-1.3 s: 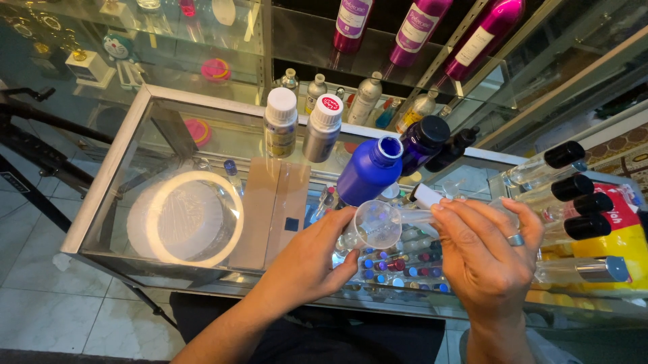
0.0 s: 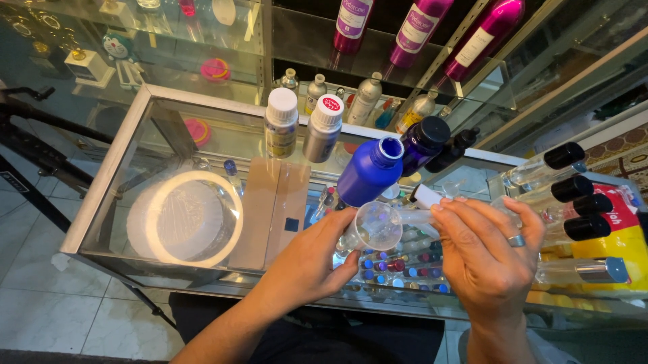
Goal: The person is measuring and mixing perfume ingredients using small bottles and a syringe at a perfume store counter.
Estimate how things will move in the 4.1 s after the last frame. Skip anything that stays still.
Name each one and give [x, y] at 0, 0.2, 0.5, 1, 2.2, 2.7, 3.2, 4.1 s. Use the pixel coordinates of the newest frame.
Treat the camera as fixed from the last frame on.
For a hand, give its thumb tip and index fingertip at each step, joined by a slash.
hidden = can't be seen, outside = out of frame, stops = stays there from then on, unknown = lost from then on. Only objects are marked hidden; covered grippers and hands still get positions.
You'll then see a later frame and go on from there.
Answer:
clear plastic measuring cylinder: [423, 218] [423, 218] [424, 217] [422, 220] [414, 219] [415, 228] [521, 182] [509, 192]
right hand: [437, 211]/[435, 208] [441, 211]/[435, 209] [452, 206]/[435, 210] [431, 220]/[432, 215] [423, 219]/[423, 214] [419, 232]/[428, 218] [509, 189]/[538, 174] [499, 212]/[540, 210]

